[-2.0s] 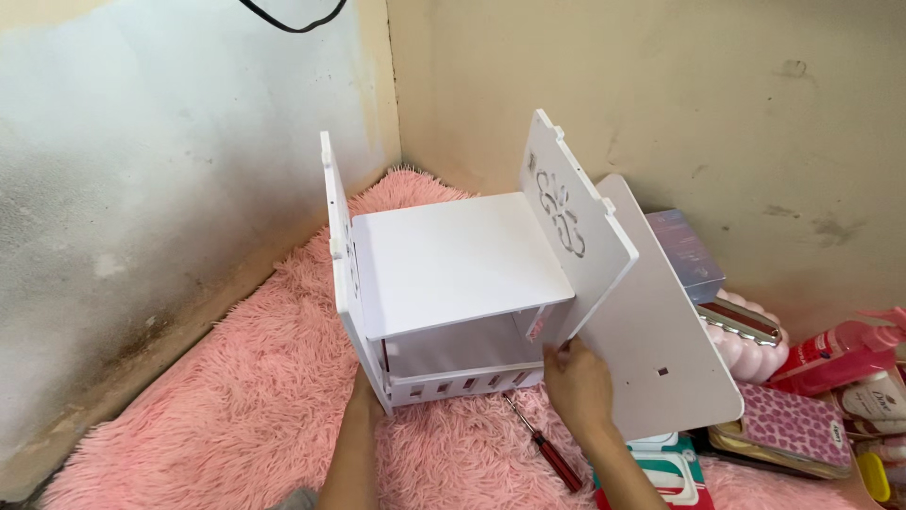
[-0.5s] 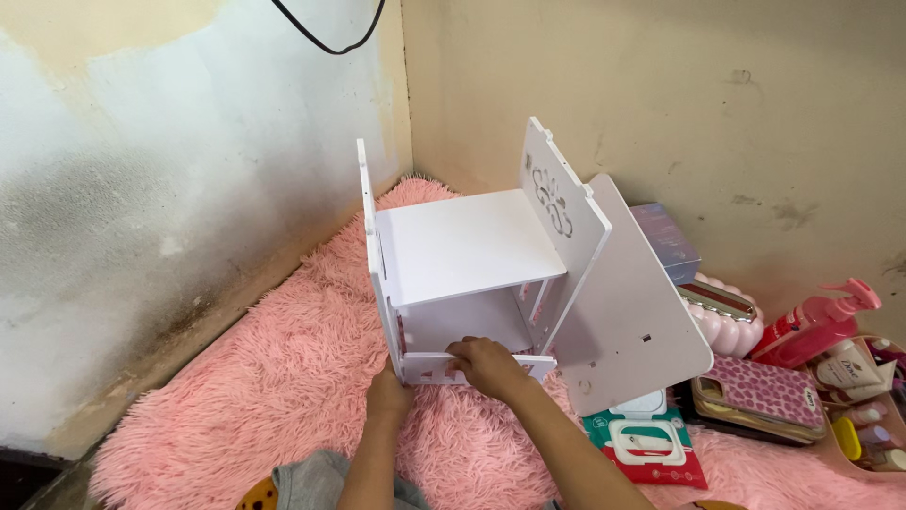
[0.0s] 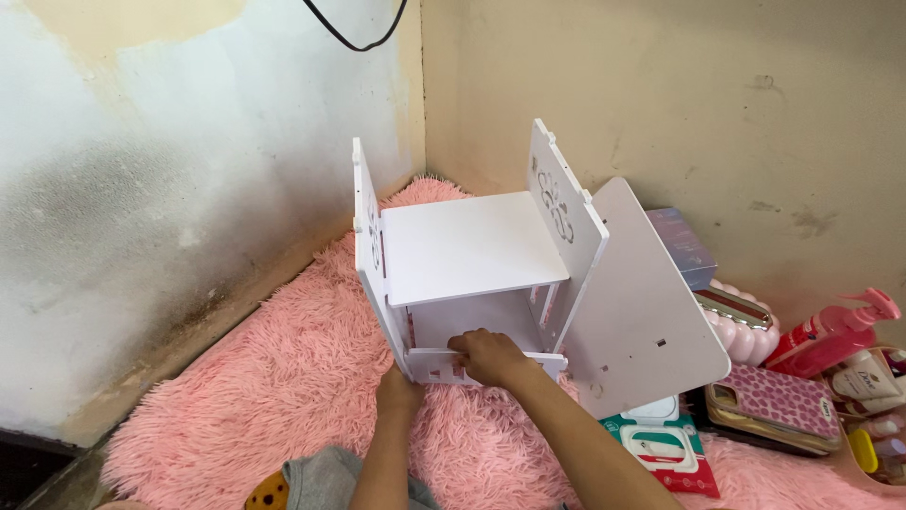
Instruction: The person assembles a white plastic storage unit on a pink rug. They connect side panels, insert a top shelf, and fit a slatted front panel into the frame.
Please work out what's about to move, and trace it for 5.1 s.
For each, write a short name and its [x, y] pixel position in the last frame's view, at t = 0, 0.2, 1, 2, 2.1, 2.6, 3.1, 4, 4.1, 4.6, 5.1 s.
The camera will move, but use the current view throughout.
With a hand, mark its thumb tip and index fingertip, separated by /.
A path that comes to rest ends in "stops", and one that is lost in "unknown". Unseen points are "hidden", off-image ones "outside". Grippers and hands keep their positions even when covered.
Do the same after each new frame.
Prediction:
white plastic shelf unit: [470, 272] [479, 273] [467, 276] [492, 274] [497, 274] [475, 271] stops
white slatted panel: [481, 368] [482, 372] [484, 374] [485, 388] [487, 388] [486, 374] stops
left hand: [424, 376]/[411, 358] [421, 379]/[410, 356] [419, 376]/[409, 361] [428, 380]/[411, 348] [426, 381]/[406, 343] [411, 330]/[401, 327] [411, 312]/[391, 278] [406, 313]/[392, 256] [403, 316]/[390, 256] [407, 310]/[392, 255] [412, 319]/[390, 251]
right hand: [459, 360]/[455, 355] [458, 361]/[456, 349] [451, 360]/[446, 349] [458, 371]/[462, 360] [459, 371]/[464, 362] [472, 376]/[466, 357] [491, 279]/[478, 286] stops

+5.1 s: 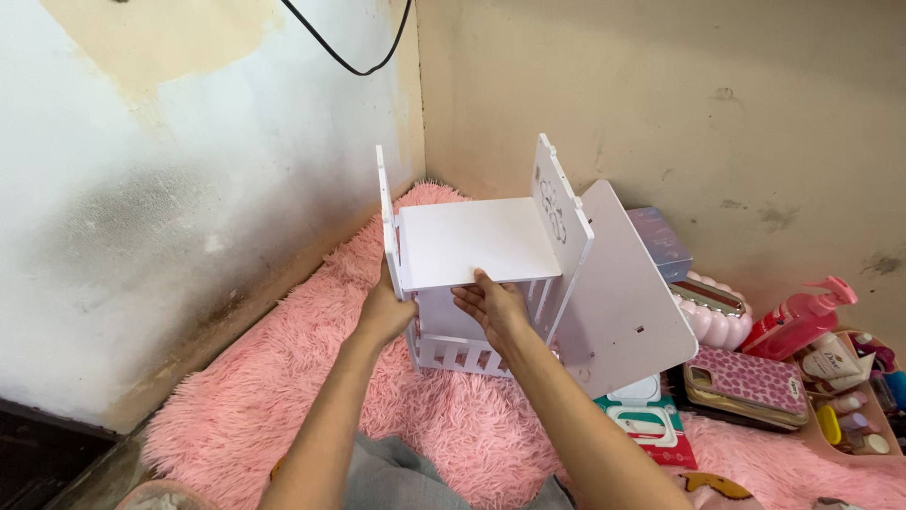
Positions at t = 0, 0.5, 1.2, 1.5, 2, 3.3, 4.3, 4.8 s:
white plastic shelf unit: [474, 262] [473, 267] [470, 266] [471, 267] [478, 264] [471, 278] stops
left hand: [413, 304]/[393, 243] [381, 237]/[377, 218] [389, 214]/[410, 223] [384, 235]/[394, 234] [411, 363]/[398, 331] [401, 329]/[412, 335] [410, 339]/[414, 337] [411, 367]/[408, 347]
right hand: [480, 267]/[471, 275] [466, 228]/[470, 243] [450, 203]/[451, 210] [441, 212]/[441, 199] [451, 327]/[450, 316] [487, 325]/[494, 334] [479, 319]/[479, 331] [435, 346]/[435, 323]

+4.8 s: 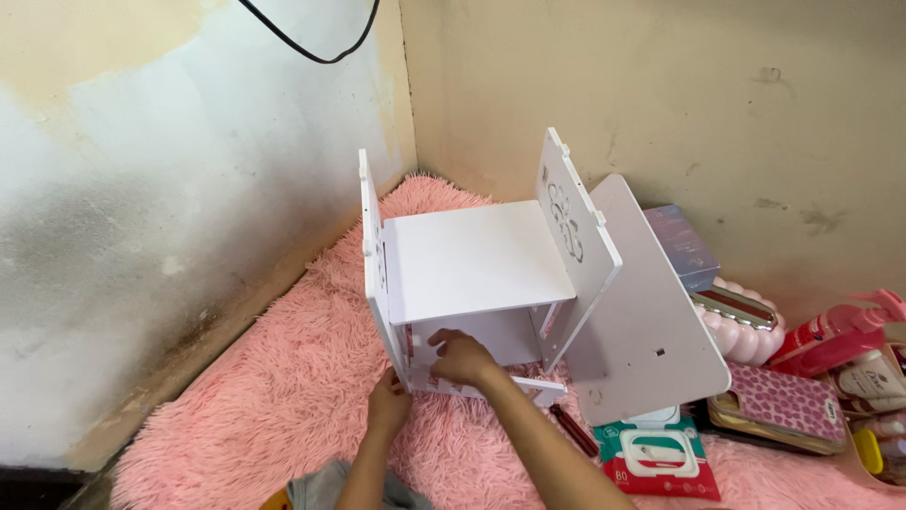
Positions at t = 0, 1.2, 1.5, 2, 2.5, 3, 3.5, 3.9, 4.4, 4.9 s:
white slatted panel: [478, 387] [488, 463] stops
left hand: [408, 389]/[404, 366] [414, 386]/[404, 357] [416, 381]/[403, 353] [415, 390]/[414, 366] [417, 387]/[415, 368] [423, 384]/[415, 370] [415, 375]/[412, 360] [407, 327]/[410, 327] [403, 312]/[409, 313] [398, 307]/[407, 309]
right hand: [433, 371]/[433, 342] [465, 376]/[477, 370] [484, 365]/[480, 369] [484, 361]/[478, 364] [480, 361]/[479, 361] [481, 357]/[484, 357] [481, 361]/[482, 363] [517, 387]/[522, 395] [494, 347]/[497, 344] [489, 346]/[502, 345]

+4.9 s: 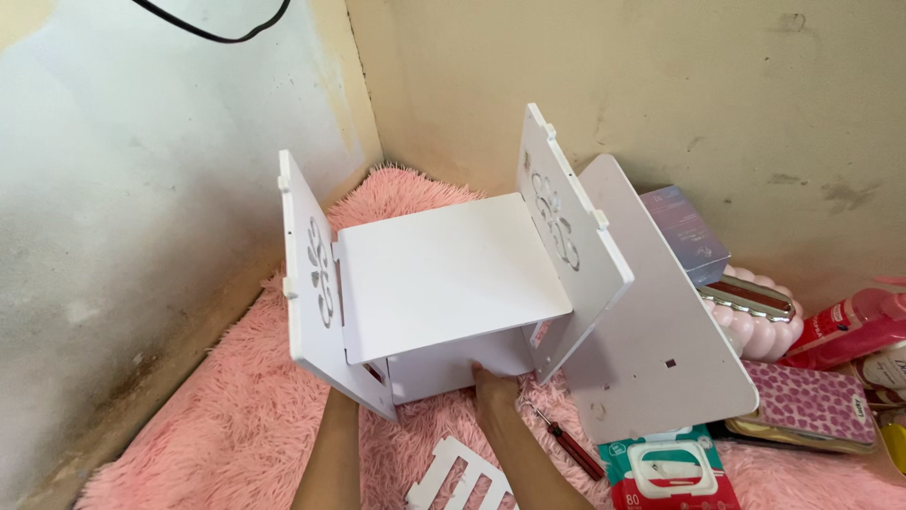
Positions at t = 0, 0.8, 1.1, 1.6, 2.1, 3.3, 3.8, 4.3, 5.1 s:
white plastic shelf unit: [450, 297] [445, 282] [449, 289] [448, 301] [457, 315] [469, 307] [477, 301] [470, 303] [479, 299]
left hand: [368, 327]/[379, 326] [355, 328]/[368, 327] [345, 335]/[363, 330] [339, 340]/[352, 330] [341, 348]/[354, 332] [385, 416]/[370, 376] [380, 413]/[370, 371] [371, 344]/[378, 341] [376, 344]/[384, 339]
right hand: [472, 364]/[486, 360] [561, 376]/[562, 346] [539, 348]/[548, 344] [544, 370]/[552, 384] [496, 430]/[505, 409] [438, 263]/[446, 225] [420, 388]/[431, 337] [440, 409]/[468, 399] [463, 393]/[478, 385]

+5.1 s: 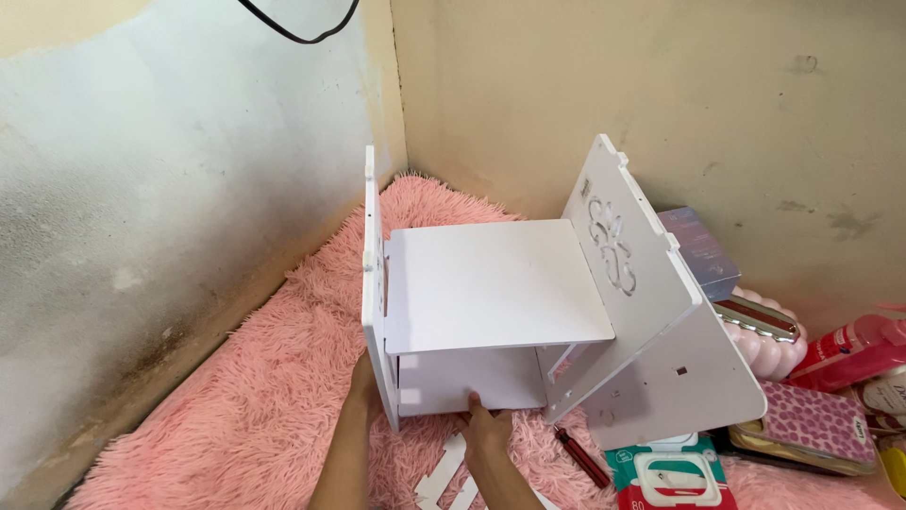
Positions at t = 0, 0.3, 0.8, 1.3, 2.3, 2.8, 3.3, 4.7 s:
white plastic shelf unit: [493, 306] [484, 319] [488, 313] [486, 308] [479, 320] [478, 335] [474, 338] [478, 327]
left hand: [390, 344]/[396, 340] [394, 342]/[399, 337] [393, 342]/[398, 335] [389, 351]/[391, 340] [395, 407]/[397, 385] [386, 374]/[381, 385] [397, 350]/[391, 345] [427, 426]/[403, 407]
right hand: [473, 397]/[487, 392] [470, 398]/[484, 392] [469, 393]/[482, 394] [479, 400]/[474, 405] [590, 369]/[603, 355] [574, 334]/[579, 337] [550, 314]/[574, 285] [449, 409]/[455, 399]

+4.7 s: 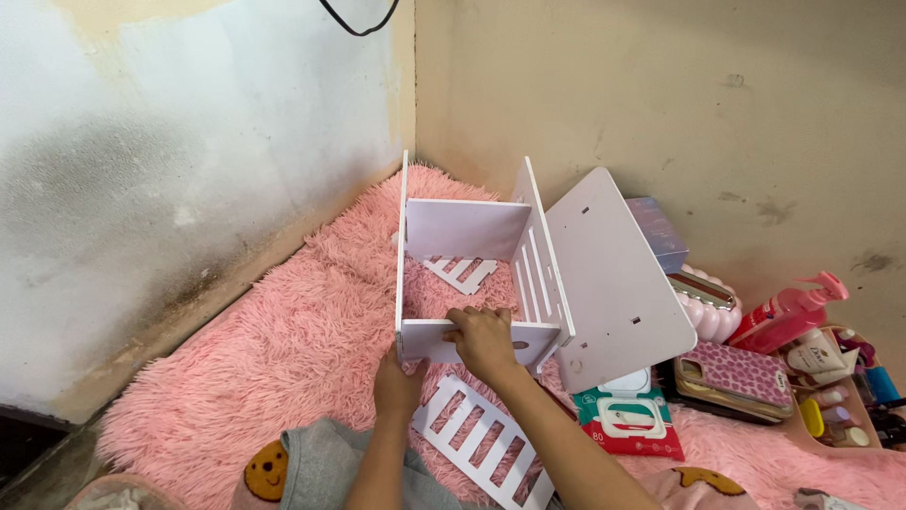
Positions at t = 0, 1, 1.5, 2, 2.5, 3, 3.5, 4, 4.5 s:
white plastic shelf unit: [473, 276] [470, 277] [468, 283] [459, 281] [449, 280] [444, 288] [448, 279] stops
left hand: [425, 359]/[405, 344] [438, 358]/[395, 333] [437, 324]/[388, 293] [388, 310]/[375, 293] [380, 287]/[358, 277] [385, 245]/[362, 220] [382, 228]/[381, 200] [386, 232]/[383, 202] unknown
right hand: [447, 334]/[452, 327] [445, 334]/[450, 323] [530, 305]/[563, 277] [541, 318]/[551, 278] [522, 305]/[539, 268] [480, 241]/[479, 207] [421, 216]/[421, 210] [422, 208]/[420, 207] [427, 220]/[434, 214]

